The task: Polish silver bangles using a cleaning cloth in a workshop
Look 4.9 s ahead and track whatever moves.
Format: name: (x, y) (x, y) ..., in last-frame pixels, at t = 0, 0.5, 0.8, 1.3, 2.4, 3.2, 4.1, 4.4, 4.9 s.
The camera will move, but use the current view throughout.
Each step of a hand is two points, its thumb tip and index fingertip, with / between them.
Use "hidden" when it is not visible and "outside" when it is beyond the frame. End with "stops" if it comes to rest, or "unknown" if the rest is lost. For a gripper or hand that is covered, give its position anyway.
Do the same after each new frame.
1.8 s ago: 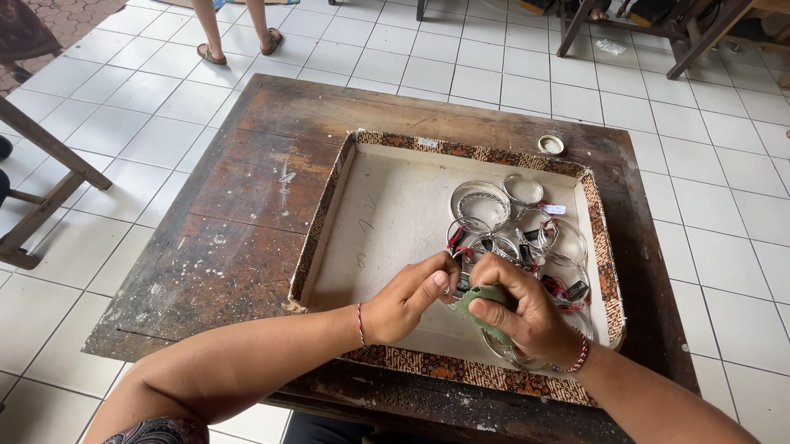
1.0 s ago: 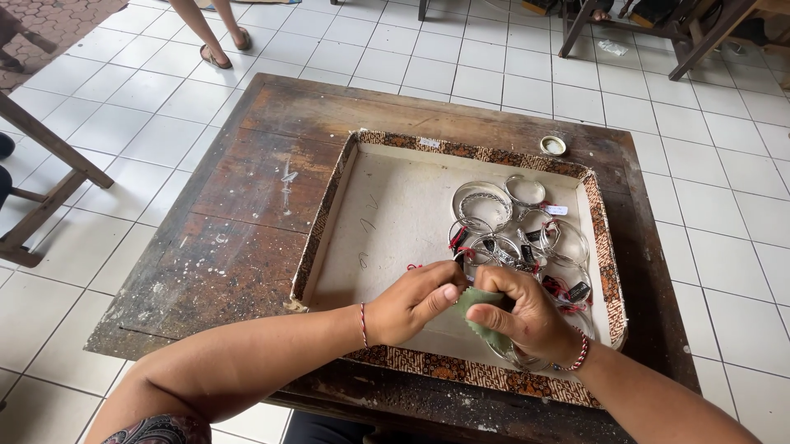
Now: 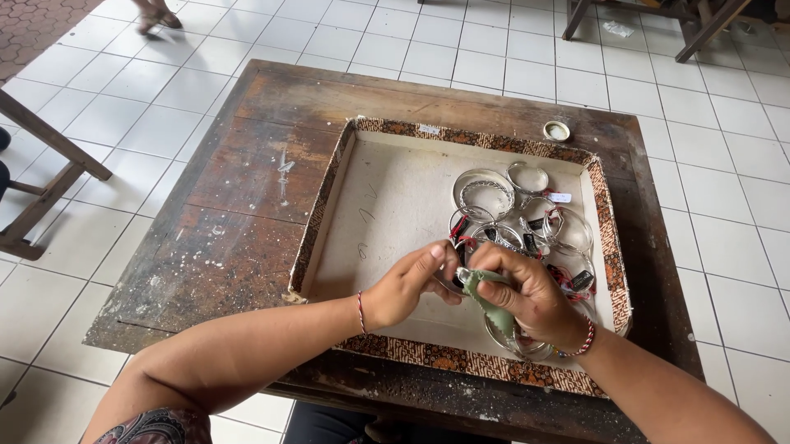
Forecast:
green polishing cloth: (486, 296) (483, 288) (476, 285) (478, 284) (484, 278) (490, 285) (485, 283) (483, 282) (514, 263)
silver bangle with black stone: (453, 274) (456, 272) (459, 272) (460, 274) (458, 263) stops
left hand: (439, 247)/(456, 276) (443, 246)/(458, 277) (455, 261)/(457, 272) (454, 261)/(466, 264) (453, 255)/(463, 248) (452, 253)/(456, 238) (459, 268)/(460, 242) (459, 269)/(463, 240) (452, 250)/(466, 236)
right hand: (478, 281)/(473, 290) (480, 283)/(482, 293) (477, 283)/(476, 293) (479, 284)/(484, 291) (474, 274)/(473, 280) (473, 267)/(475, 276) (473, 277)/(477, 284) (471, 282)/(479, 287) (513, 239)/(510, 258)

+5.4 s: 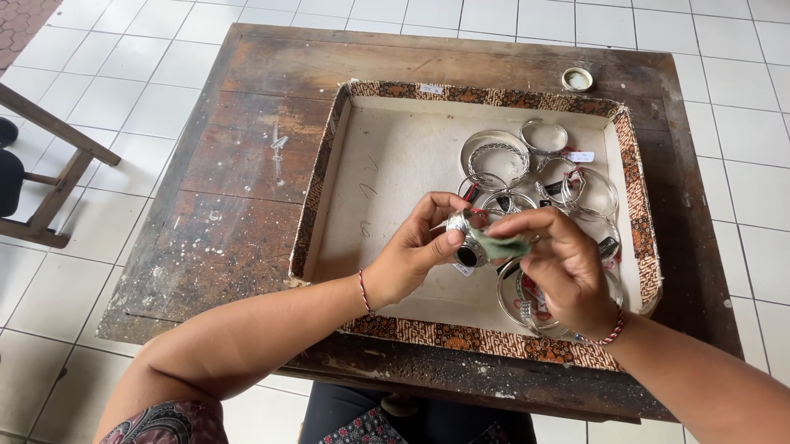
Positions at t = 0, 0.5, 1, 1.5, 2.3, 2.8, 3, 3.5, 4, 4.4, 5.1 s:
green polishing cloth: (501, 244) (474, 261) (480, 259) (476, 270) (472, 263) (474, 263) (480, 266) (481, 275) (478, 263) stops
left hand: (463, 231)/(467, 207) (474, 255)/(464, 214) (478, 256)/(480, 211) (474, 244)/(488, 220) (468, 237)/(487, 214) (470, 237)/(487, 221) (475, 248)/(487, 227) (478, 267)/(496, 236) (477, 241)/(490, 221) (475, 237)/(488, 220) (468, 238)/(473, 232)
right hand: (516, 255)/(501, 233) (481, 255)/(470, 264) (486, 247)/(493, 258) (484, 253)/(489, 266) (483, 251)/(483, 257) (481, 253)/(487, 265) (483, 255)/(488, 264) (488, 267)/(501, 272) (483, 256)/(488, 267) (491, 250)/(494, 262) (484, 270)/(488, 248)

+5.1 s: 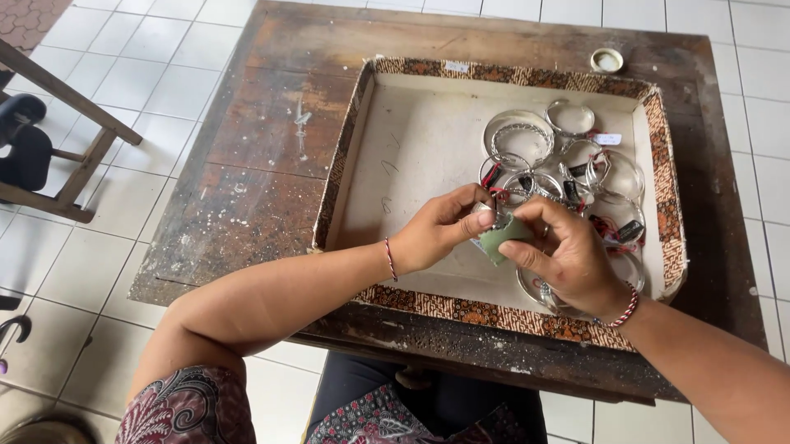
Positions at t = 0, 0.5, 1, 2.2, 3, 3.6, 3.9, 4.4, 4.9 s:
green polishing cloth: (504, 238) (509, 233) (514, 234) (511, 241) (519, 239) (520, 235) (525, 239) (518, 236) (517, 238)
silver bangle with black stone: (486, 217) (495, 222) (502, 225) (495, 220) (492, 217) (495, 224) (497, 224) (492, 220) (498, 221)
left hand: (490, 214)/(494, 210) (485, 210)/(488, 236) (485, 213)/(480, 246) (493, 218)/(494, 190) (495, 231)/(487, 184) (507, 249)/(516, 204) (489, 219)/(513, 197) (492, 219)/(507, 196) (505, 249)/(501, 190)
right hand: (504, 246)/(509, 225) (514, 240)/(516, 213) (510, 245)/(513, 213) (510, 237)/(523, 257) (516, 239)/(516, 248) (512, 243)/(521, 249) (526, 237)/(525, 247) (514, 237)/(513, 244) (510, 242)/(511, 243)

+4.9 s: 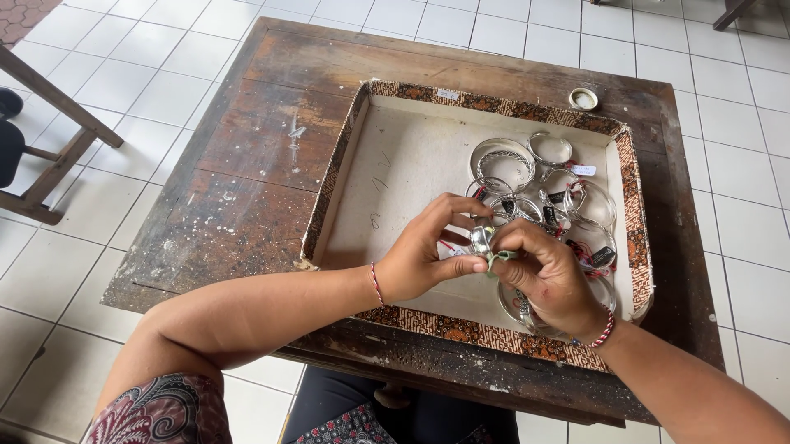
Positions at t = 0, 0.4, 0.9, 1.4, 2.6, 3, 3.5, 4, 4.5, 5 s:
silver bangle with black stone: (483, 241) (483, 244) (483, 249) (482, 266) (477, 249) (478, 255) (477, 253) (477, 253) (478, 259) (480, 264)
left hand: (488, 267)/(486, 211) (495, 281)/(490, 210) (496, 279)/(503, 220) (497, 294)/(513, 236) (470, 243)/(491, 238) (473, 250)/(502, 232) (468, 240)/(500, 220) (487, 272)/(505, 217) (464, 246)/(498, 227) (462, 252)/(506, 220)
right hand: (493, 261)/(493, 263) (494, 263)/(494, 270) (494, 261)/(495, 272) (494, 260)/(510, 261) (489, 268)/(495, 277) (495, 269)/(498, 277) (493, 267)/(490, 268) (489, 271)/(502, 280) (493, 273)/(490, 254) (494, 267)/(493, 246)

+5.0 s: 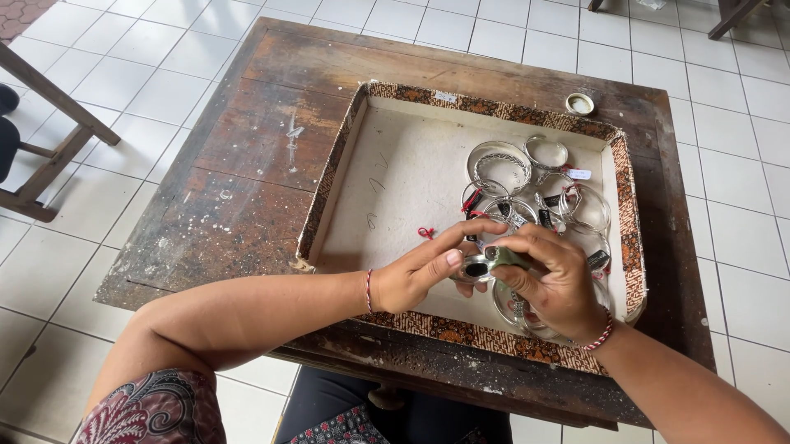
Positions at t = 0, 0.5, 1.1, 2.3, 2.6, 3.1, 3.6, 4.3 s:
green polishing cloth: (511, 259) (511, 265) (505, 258) (501, 268) (503, 273) (507, 269) (513, 240) (489, 259)
silver bangle with black stone: (478, 265) (484, 269) (483, 263) (484, 256) (487, 254) (492, 252) (485, 251) (477, 239)
left hand: (461, 253)/(504, 222) (470, 275)/(514, 230) (460, 246)/(500, 222) (495, 282)/(502, 222) (496, 288)/(498, 227) (491, 282)/(492, 228) (483, 265)/(489, 220) (483, 254)/(478, 214)
right hand: (492, 268)/(491, 248) (503, 263)/(494, 243) (509, 263)/(498, 244) (497, 256)/(501, 275) (492, 268)/(504, 274) (499, 261)/(503, 274) (540, 222)/(514, 221) (498, 263)/(497, 235)

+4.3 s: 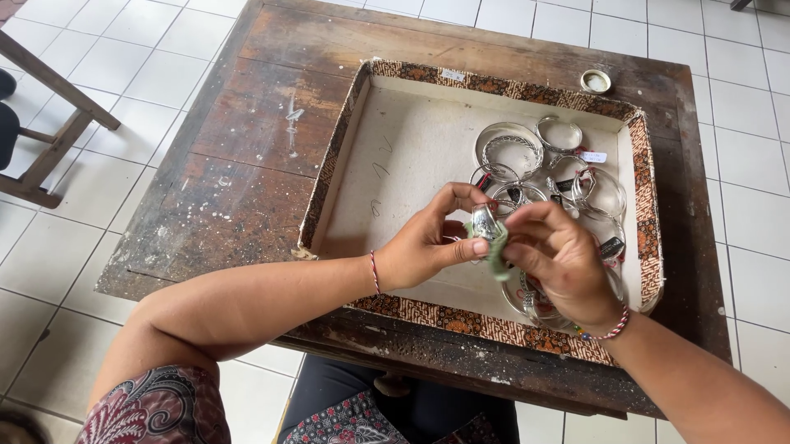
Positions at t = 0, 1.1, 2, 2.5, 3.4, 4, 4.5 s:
left hand: (489, 243)/(485, 201) (498, 261)/(506, 208) (479, 240)/(484, 240) (481, 241)/(480, 246) (479, 224)/(502, 213) (481, 234)/(495, 224) (481, 234)/(493, 227)
right hand: (505, 252)/(505, 223) (503, 253)/(505, 268) (497, 253)/(497, 231) (496, 253)/(498, 234) (503, 239)/(504, 250) (506, 242)/(511, 259) (504, 244)/(513, 262)

